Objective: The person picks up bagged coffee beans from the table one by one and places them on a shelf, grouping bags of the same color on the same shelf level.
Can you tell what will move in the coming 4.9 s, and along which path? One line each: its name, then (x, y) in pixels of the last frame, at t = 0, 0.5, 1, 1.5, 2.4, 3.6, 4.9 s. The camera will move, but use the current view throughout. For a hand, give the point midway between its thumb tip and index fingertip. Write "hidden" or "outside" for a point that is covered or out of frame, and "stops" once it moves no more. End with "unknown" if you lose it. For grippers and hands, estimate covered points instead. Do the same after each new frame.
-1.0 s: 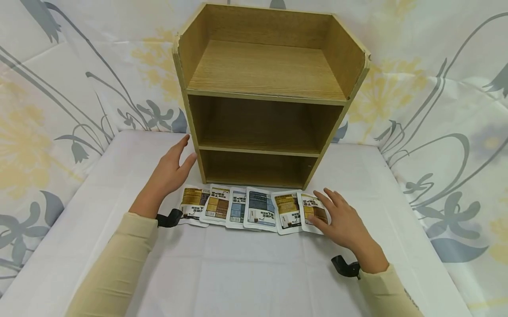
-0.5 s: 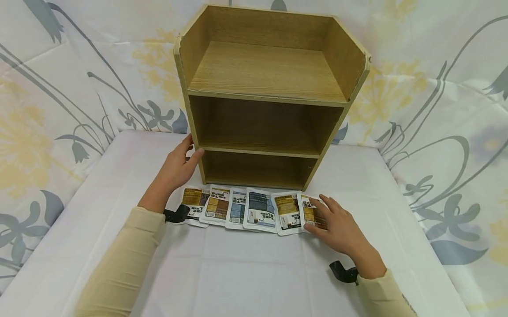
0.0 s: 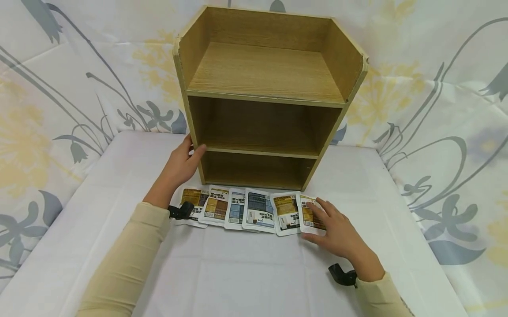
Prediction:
yellow and brown coffee bag: (313, 215) (312, 215) (312, 215) (312, 212) (310, 202) (314, 182) (319, 159)
right hand: (306, 219) (305, 224) (307, 221) (310, 217) (321, 200) (328, 181) (337, 160)

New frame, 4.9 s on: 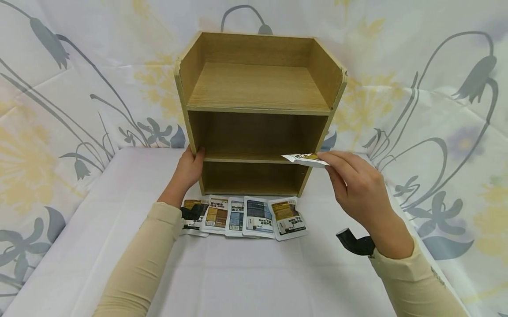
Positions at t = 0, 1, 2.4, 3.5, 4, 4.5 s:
yellow and brown coffee bag: (308, 160) (306, 133) (298, 106) (292, 103) (293, 99) (294, 96)
right hand: (324, 160) (327, 134) (316, 107) (297, 107) (294, 106) (293, 102)

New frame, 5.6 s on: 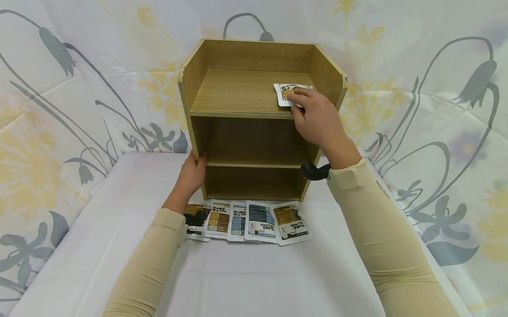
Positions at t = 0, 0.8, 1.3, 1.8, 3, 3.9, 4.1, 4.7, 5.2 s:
right hand: (291, 101) (292, 101) (292, 109) (296, 124) (291, 168) (286, 192) (285, 196) (284, 208) (286, 218)

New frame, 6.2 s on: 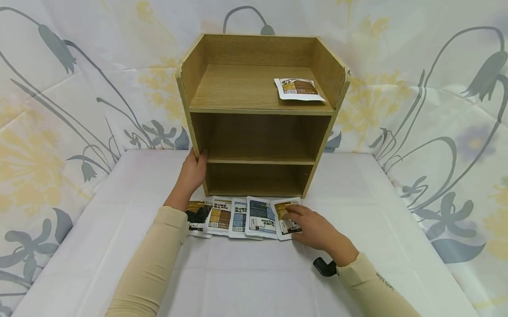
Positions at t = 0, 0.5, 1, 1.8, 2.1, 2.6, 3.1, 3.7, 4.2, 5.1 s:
gold and white coffee bag: (290, 218) (289, 217) (287, 212) (286, 204) (285, 202) (286, 201) (285, 197) (284, 193) (282, 187) (280, 169)
right hand: (289, 225) (287, 227) (290, 217) (292, 205) (292, 202) (294, 198) (293, 193) (293, 187) (292, 180) (294, 162)

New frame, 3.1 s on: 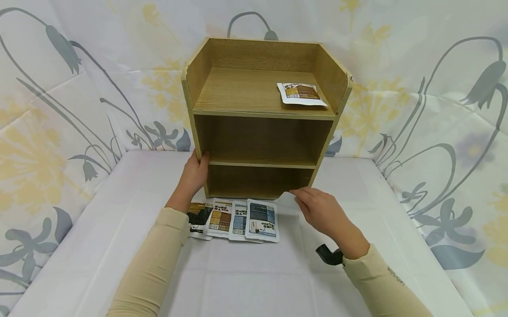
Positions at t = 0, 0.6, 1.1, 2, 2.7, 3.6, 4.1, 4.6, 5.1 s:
gold and white coffee bag: (287, 200) (286, 195) (284, 189) (283, 171) (280, 156) (278, 134) (277, 125) (275, 111) (271, 102)
right hand: (294, 196) (295, 190) (294, 183) (296, 165) (296, 152) (297, 128) (297, 115) (298, 101) (292, 91)

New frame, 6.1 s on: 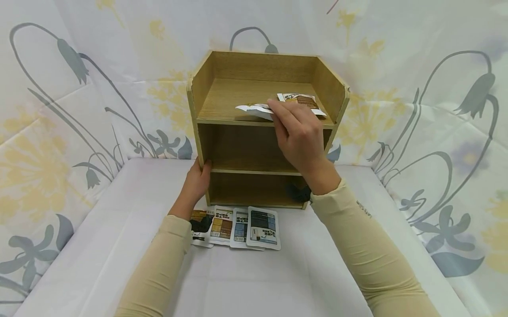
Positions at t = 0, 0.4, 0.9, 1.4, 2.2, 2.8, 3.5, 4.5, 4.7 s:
gold and white coffee bag: (260, 111) (259, 115) (256, 113) (253, 110) (247, 104) stops
right hand: (271, 108) (264, 118) (255, 121) (250, 119) (243, 110) (241, 108) (245, 114) (256, 154) (257, 161)

